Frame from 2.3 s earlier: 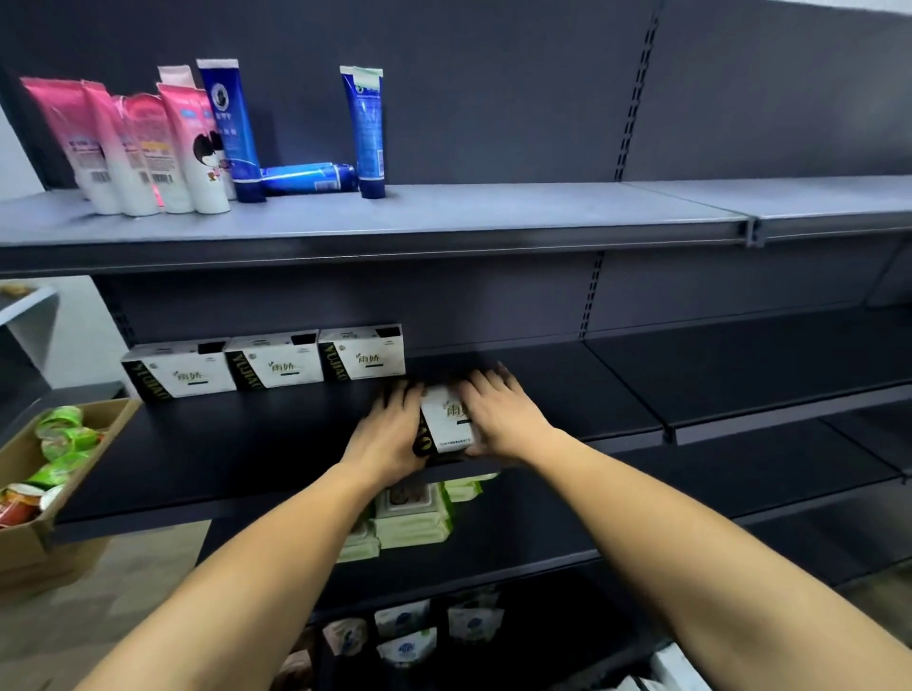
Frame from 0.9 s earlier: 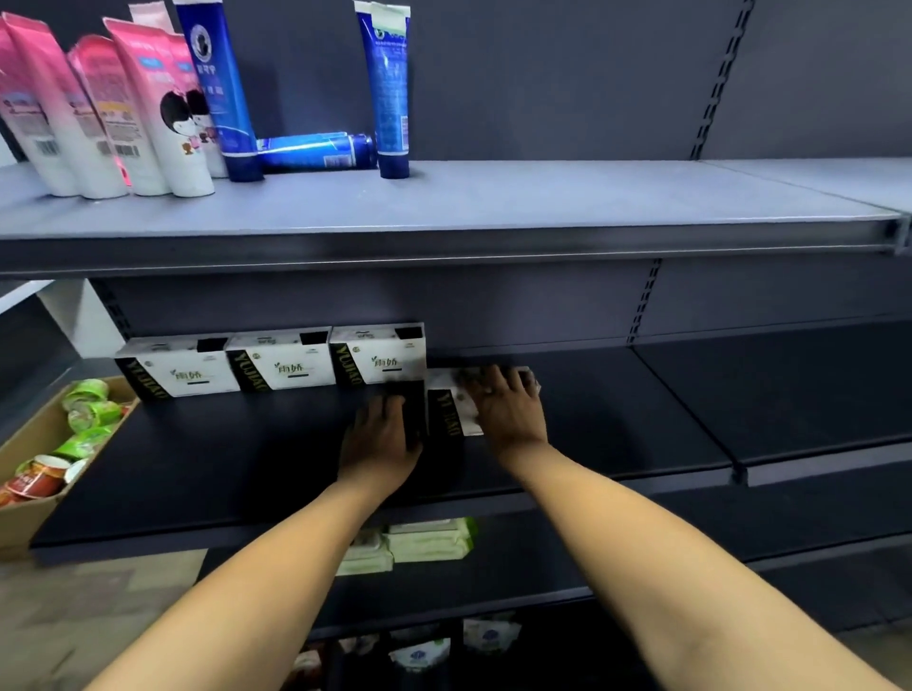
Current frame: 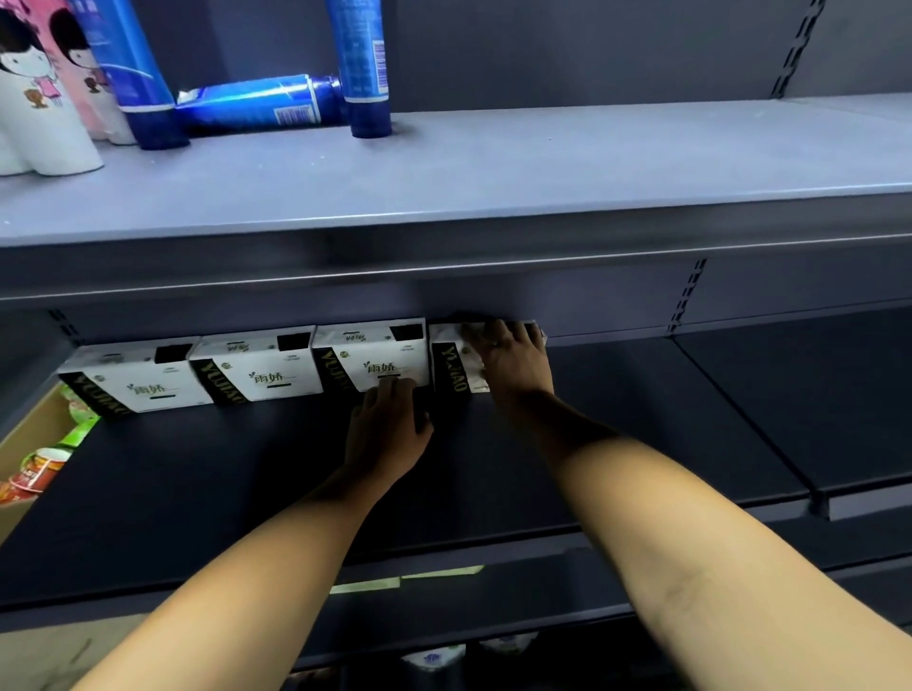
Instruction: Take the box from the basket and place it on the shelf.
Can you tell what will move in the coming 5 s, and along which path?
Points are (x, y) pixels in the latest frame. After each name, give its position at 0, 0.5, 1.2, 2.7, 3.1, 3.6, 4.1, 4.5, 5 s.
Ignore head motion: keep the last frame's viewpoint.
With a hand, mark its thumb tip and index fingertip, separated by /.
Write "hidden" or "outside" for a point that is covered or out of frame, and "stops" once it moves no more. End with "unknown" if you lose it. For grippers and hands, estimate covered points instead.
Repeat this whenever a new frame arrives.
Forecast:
left hand: (426, 414)/(412, 389) (412, 417)/(396, 393) (373, 437)/(352, 395) outside outside outside outside outside outside
right hand: (484, 368)/(464, 318) (479, 355)/(459, 311) (467, 389)/(464, 332) outside unknown

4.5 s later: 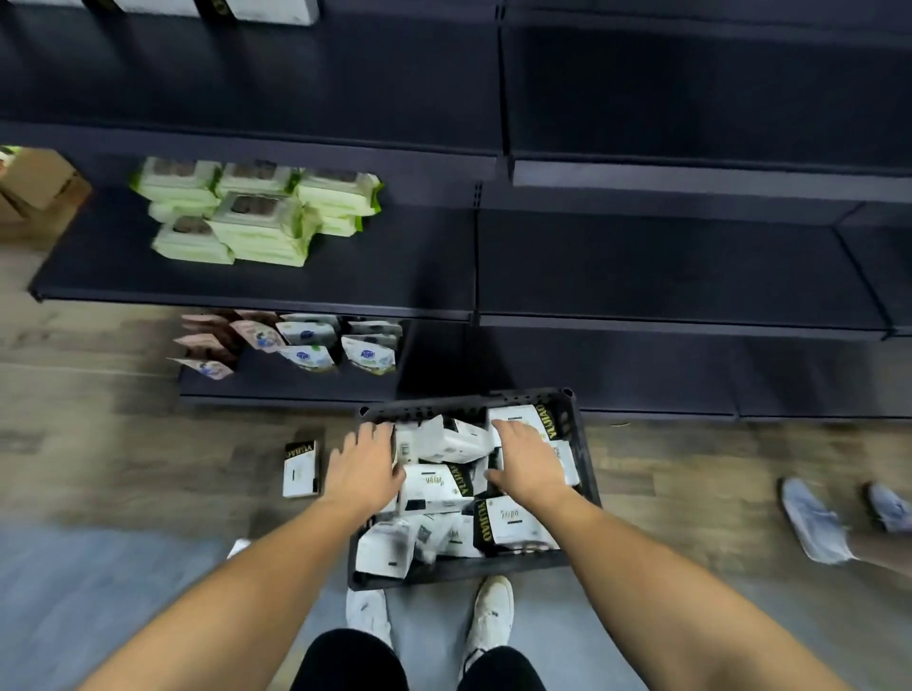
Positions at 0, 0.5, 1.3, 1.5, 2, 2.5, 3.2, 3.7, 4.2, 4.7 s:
white and black YUJIAO box: (452, 439) (452, 439) (442, 447) (431, 444) (351, 471) (216, 500) (39, 421) (105, 292) (118, 197) (40, 129)
left hand: (402, 460)/(385, 426) (433, 469)/(419, 435) (389, 479)/(378, 449) (371, 474)/(359, 443) (280, 544)/(256, 509) (133, 590)/(104, 544) outside (5, 328)/outside (76, 233)/(59, 145) (14, 189)/outside
right hand: (490, 463)/(497, 413) (467, 462)/(478, 417) (462, 464)/(463, 425) (454, 465)/(455, 425) (393, 492)/(375, 443) (271, 519)/(248, 475) (109, 465)/(78, 408) (169, 343)/(145, 289) (183, 268)/(163, 190) (47, 205)/(76, 79)

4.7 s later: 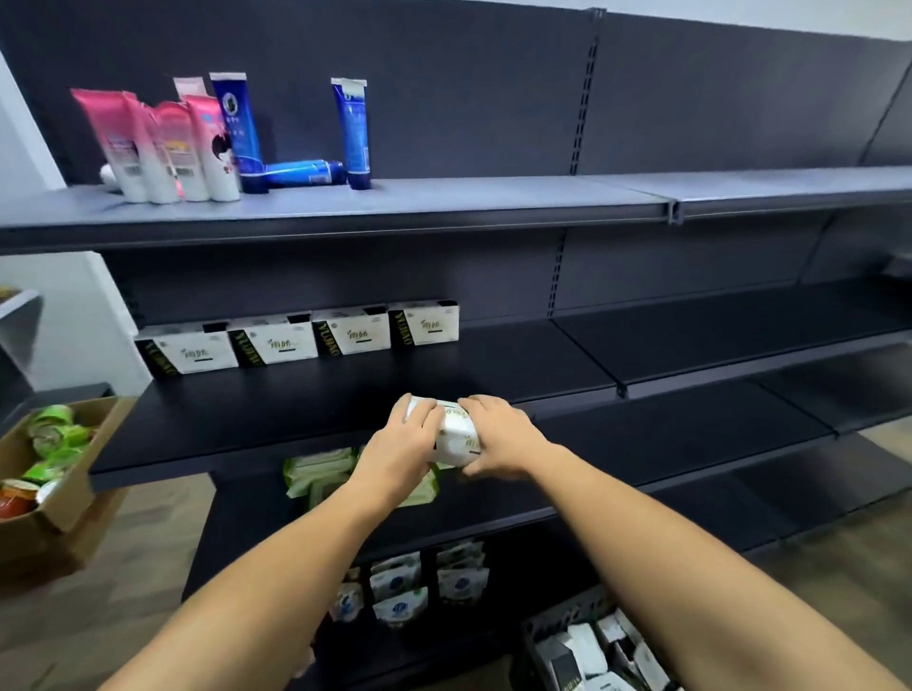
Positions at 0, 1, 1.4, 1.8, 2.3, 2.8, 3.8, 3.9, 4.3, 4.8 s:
white and black YUJIAO box: (447, 430) (478, 389) (470, 360) (479, 347) (484, 364) (501, 366) (502, 326) (499, 324) (489, 318) (487, 315)
left hand: (415, 472)/(429, 425) (454, 416)/(448, 357) (484, 384)/(425, 319) (475, 375)/(459, 339) (471, 382)/(455, 340) (452, 382)/(440, 354) (470, 354)/(457, 339) (469, 353)/(457, 340) (464, 349)/(452, 336) (459, 346)/(444, 328)
right hand: (460, 473)/(460, 400) (470, 390)/(473, 352) (472, 351)/(496, 346) (487, 352)/(517, 325) (502, 385)/(481, 354) (511, 400)/(495, 358) (505, 327)/(491, 298) (499, 323)/(488, 297) (486, 313)/(477, 292) (484, 315)/(474, 290)

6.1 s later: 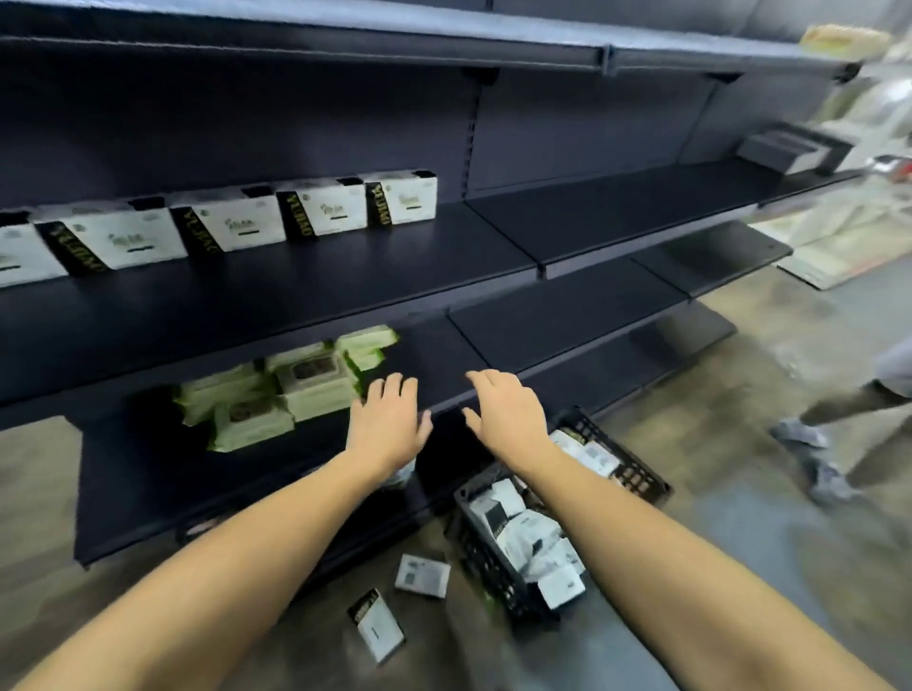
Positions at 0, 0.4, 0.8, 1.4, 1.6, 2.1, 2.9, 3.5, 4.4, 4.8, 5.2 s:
white and black YUJIAO box: hidden hidden (603, 509) (603, 509) (603, 509) (603, 509) (603, 509) (621, 480) (599, 418) (581, 491) outside
left hand: (427, 409)/(409, 378) (574, 485)/(552, 457) (654, 546)/(623, 519) (604, 509)/(579, 495) (604, 489)/(580, 471) (616, 479)/(587, 469) (585, 512)/(561, 504) (580, 496)/(558, 488) (599, 457)/(569, 445) (593, 564)/(553, 561) outside
right hand: (464, 409)/(469, 372) (620, 492)/(623, 457) (755, 565)/(742, 520) (720, 535)/(697, 490) (715, 511)/(691, 466) (678, 468)/(652, 435) (615, 512)/(588, 487) (635, 480)/(614, 458) (629, 440)/(599, 391) (612, 502)/(576, 460) (576, 687)/(518, 646)

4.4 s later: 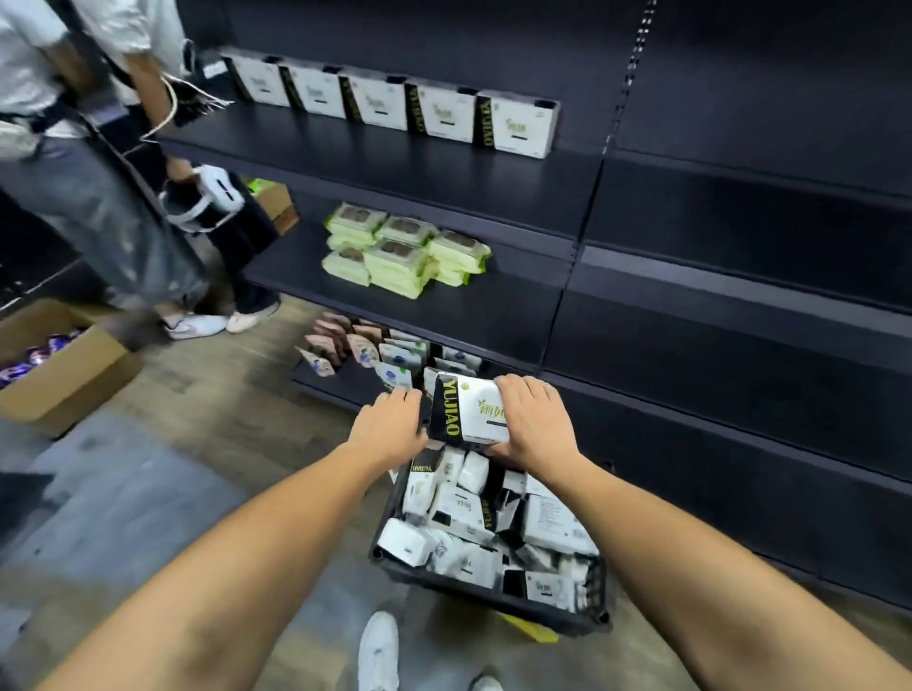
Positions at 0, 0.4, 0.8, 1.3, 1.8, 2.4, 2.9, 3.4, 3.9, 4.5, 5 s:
white and black YUJIAO box: (476, 409) (358, 414) (177, 443) (41, 431) (48, 303) (134, 183) (163, 121) (223, 86) (239, 89) (230, 80) (232, 88)
left hand: (424, 426)/(419, 397) (295, 450)/(282, 419) (94, 491)/(83, 460) outside outside (82, 190)/(90, 170) (127, 131)/(138, 108) (200, 90)/(199, 50) (221, 96)/(236, 71) (216, 86)/(221, 63) (204, 78)/(211, 74)
right hand: (484, 455)/(499, 388) (377, 453)/(376, 390) (204, 481)/(193, 411) (66, 468)/(59, 401) (66, 334)/(65, 278) (142, 219)/(147, 165) (170, 158)/(173, 101) (226, 123)/(238, 67) (243, 116)/(249, 68) (233, 94)/(231, 54) (232, 99)/(228, 65)

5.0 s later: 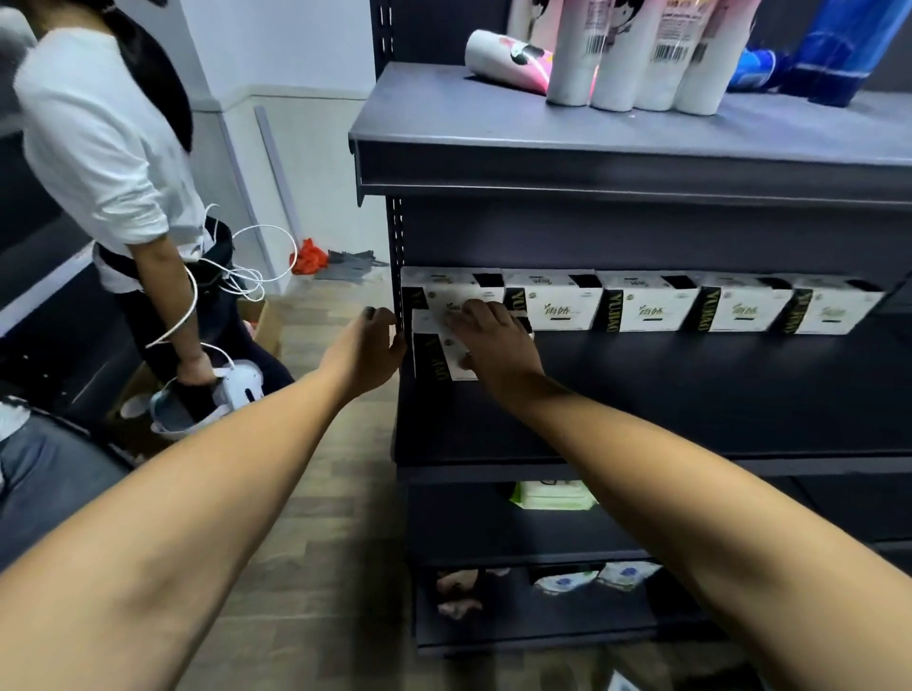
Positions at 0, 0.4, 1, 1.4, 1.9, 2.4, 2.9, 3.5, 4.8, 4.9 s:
white and black YUJIAO box: (463, 345) (449, 330) (449, 321) (456, 324) (456, 324) (456, 324) hidden hidden hidden hidden
left hand: (398, 336)/(390, 322) (387, 332)/(380, 322) (392, 341)/(386, 330) (418, 369)/(411, 359) (533, 428)/(531, 388) outside outside outside outside outside
right hand: (470, 362)/(451, 312) (456, 342)/(432, 296) (457, 340)/(432, 285) (466, 366)/(473, 316) (578, 453)/(603, 406) outside outside outside outside outside

